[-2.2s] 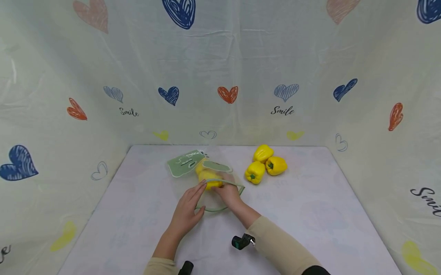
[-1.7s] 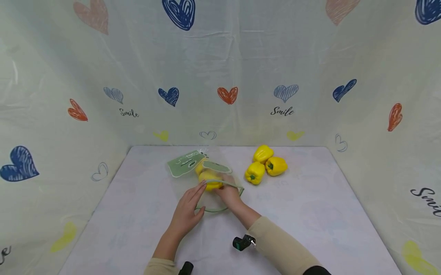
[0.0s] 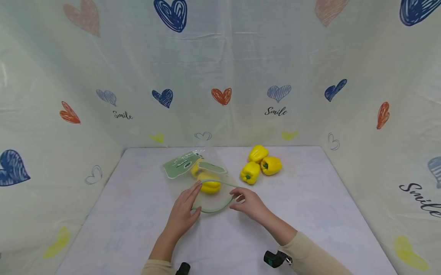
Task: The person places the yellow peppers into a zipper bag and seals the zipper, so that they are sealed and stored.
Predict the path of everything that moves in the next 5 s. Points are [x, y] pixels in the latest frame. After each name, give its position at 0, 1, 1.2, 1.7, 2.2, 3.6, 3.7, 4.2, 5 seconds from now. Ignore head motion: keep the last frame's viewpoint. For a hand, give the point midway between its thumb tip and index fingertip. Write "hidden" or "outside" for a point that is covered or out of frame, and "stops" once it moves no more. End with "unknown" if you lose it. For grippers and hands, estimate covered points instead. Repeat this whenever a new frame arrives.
yellow bell pepper: [250, 173] [250, 173] [250, 172] [250, 172] [250, 172] [251, 173] [252, 173] [254, 175] [249, 185]
right hand: [228, 202] [250, 182] [251, 179] [249, 176] [248, 176] [252, 175] [253, 175] [256, 178] [253, 189]

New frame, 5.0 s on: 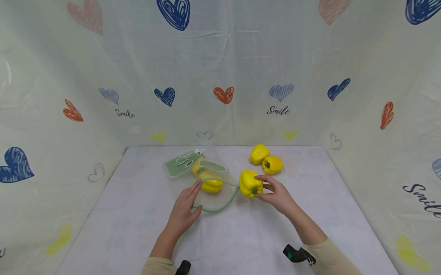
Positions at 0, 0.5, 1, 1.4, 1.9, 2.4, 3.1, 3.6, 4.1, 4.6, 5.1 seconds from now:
yellow bell pepper: [212, 182] [212, 182] [212, 182] [212, 182] [212, 182] [212, 182] [212, 182] [208, 172] [208, 169] [208, 166] [209, 164]
yellow bell pepper: [250, 184] [246, 193] [235, 202] [227, 204] [222, 202] [219, 201] [216, 197] [213, 191] [213, 188] [213, 185] [213, 183]
right hand: [254, 188] [252, 198] [240, 206] [230, 207] [224, 203] [219, 201] [216, 197] [213, 191] [213, 188] [213, 187] [212, 183]

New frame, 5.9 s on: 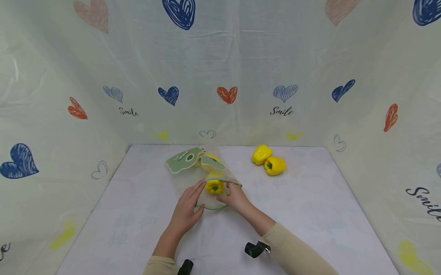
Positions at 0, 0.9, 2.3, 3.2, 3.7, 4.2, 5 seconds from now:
yellow bell pepper: [275, 166] [275, 166] [275, 166] [274, 166] [274, 166] [274, 167] [263, 175]
right hand: [216, 189] [232, 196] [274, 172] [276, 168] [276, 167] [276, 168] [265, 176]

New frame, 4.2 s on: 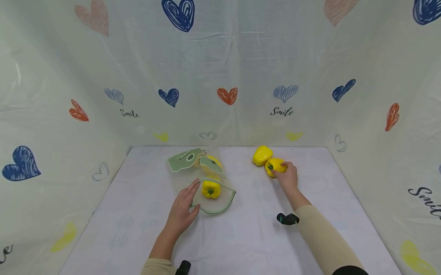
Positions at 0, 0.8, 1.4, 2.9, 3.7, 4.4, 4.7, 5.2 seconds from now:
yellow bell pepper: [275, 167] [264, 176] [256, 184] [223, 207] [211, 202] [206, 191] [203, 192] [199, 191]
right hand: [277, 169] [266, 177] [259, 186] [228, 206] [213, 199] [207, 190] [202, 189] [196, 189]

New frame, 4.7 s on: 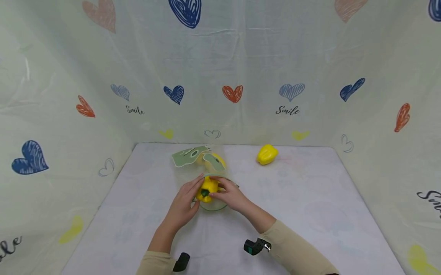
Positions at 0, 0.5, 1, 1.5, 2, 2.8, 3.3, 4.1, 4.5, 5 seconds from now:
yellow bell pepper: [207, 189] [203, 189] [200, 186] [199, 185] [197, 182] [196, 182] [195, 185] stops
left hand: [199, 192] [197, 191] [194, 190] [194, 189] [195, 190] [195, 192] [192, 194] stops
right hand: [206, 186] [200, 187] [196, 186] [194, 181] [192, 178] [193, 183] [198, 182] [210, 197] [220, 199] [239, 190]

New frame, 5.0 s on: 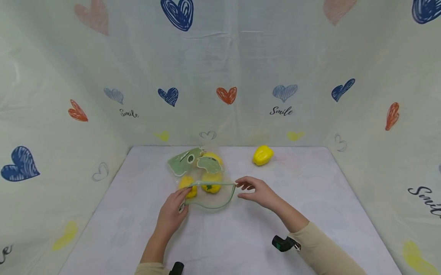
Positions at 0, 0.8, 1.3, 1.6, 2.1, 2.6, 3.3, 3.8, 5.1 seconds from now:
yellow bell pepper: [263, 155] [263, 155] [263, 155] [261, 155] [260, 154] [261, 154] [261, 155] [261, 155] [252, 175]
right hand: [235, 191] [255, 172] [260, 166] [262, 161] [262, 158] [262, 157] [262, 157] [261, 158] [253, 177]

